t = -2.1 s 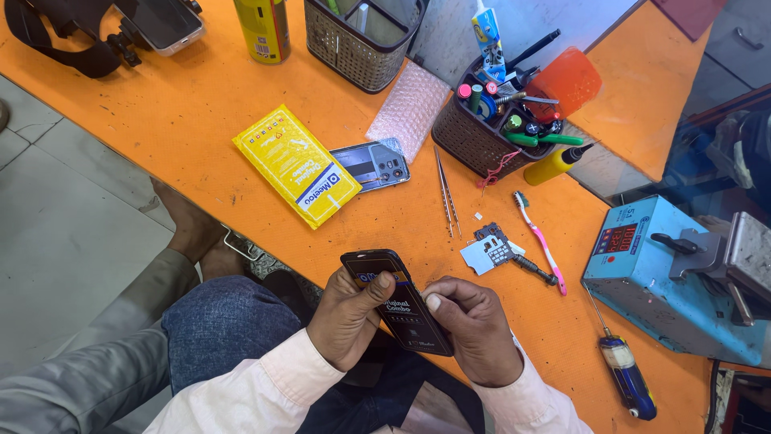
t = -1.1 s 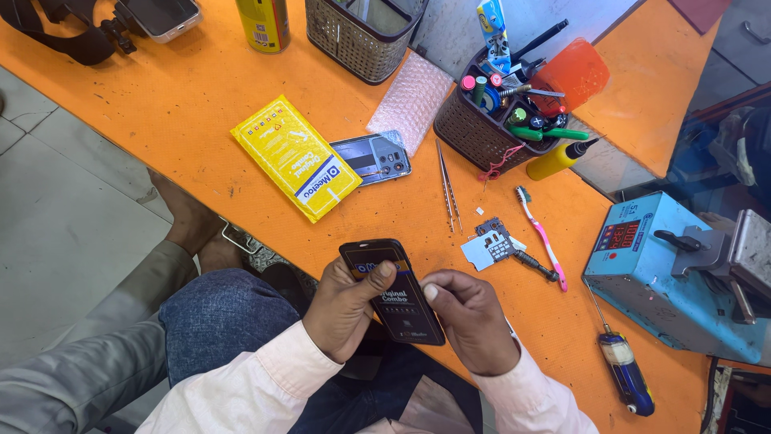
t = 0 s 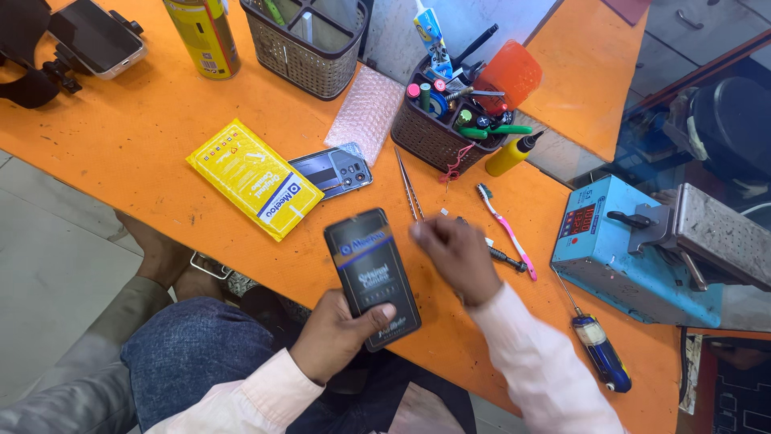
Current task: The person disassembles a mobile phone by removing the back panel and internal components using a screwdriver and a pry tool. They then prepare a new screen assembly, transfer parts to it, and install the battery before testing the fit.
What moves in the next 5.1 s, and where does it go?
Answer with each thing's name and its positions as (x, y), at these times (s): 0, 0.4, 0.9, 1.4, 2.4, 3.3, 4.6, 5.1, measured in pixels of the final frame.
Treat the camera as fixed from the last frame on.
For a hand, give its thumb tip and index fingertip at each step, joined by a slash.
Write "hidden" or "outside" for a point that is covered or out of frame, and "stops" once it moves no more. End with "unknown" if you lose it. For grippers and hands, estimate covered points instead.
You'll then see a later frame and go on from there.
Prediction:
phone with black printed screen film: (372, 278) (342, 263) (337, 265) (338, 267) (341, 271) (334, 269) stops
long metal tweezers: (408, 190) (410, 171) (448, 331) (483, 334) (463, 328) (450, 322) (431, 355) (453, 301)
left hand: (392, 310)/(397, 311) (352, 274)/(359, 265) (339, 267)/(350, 263) (338, 267)/(350, 266) (339, 268)/(349, 270) (336, 265)/(342, 268) stops
right hand: (414, 234)/(419, 237) (419, 199)/(424, 199) (406, 298)/(408, 287) (417, 324)/(418, 308) (389, 310)/(410, 299) (381, 305)/(397, 294) (372, 320)/(390, 310) (386, 306)/(396, 296)

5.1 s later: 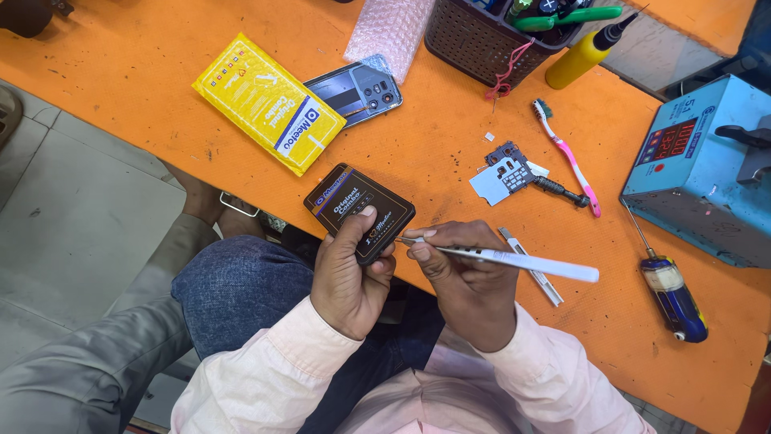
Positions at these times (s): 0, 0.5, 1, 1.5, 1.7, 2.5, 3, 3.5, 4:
long metal tweezers: (499, 257) (502, 250) (499, 237) (498, 232) (494, 290) (495, 220) (484, 277) (517, 279) (499, 290)
right hand: (419, 252)/(432, 241) (423, 252)/(435, 240) (424, 247)/(431, 237) (422, 250)/(430, 238) (412, 264)/(427, 249) (428, 248)/(434, 237) (442, 251)/(451, 240) (434, 261)/(454, 247) (408, 258)/(431, 247)

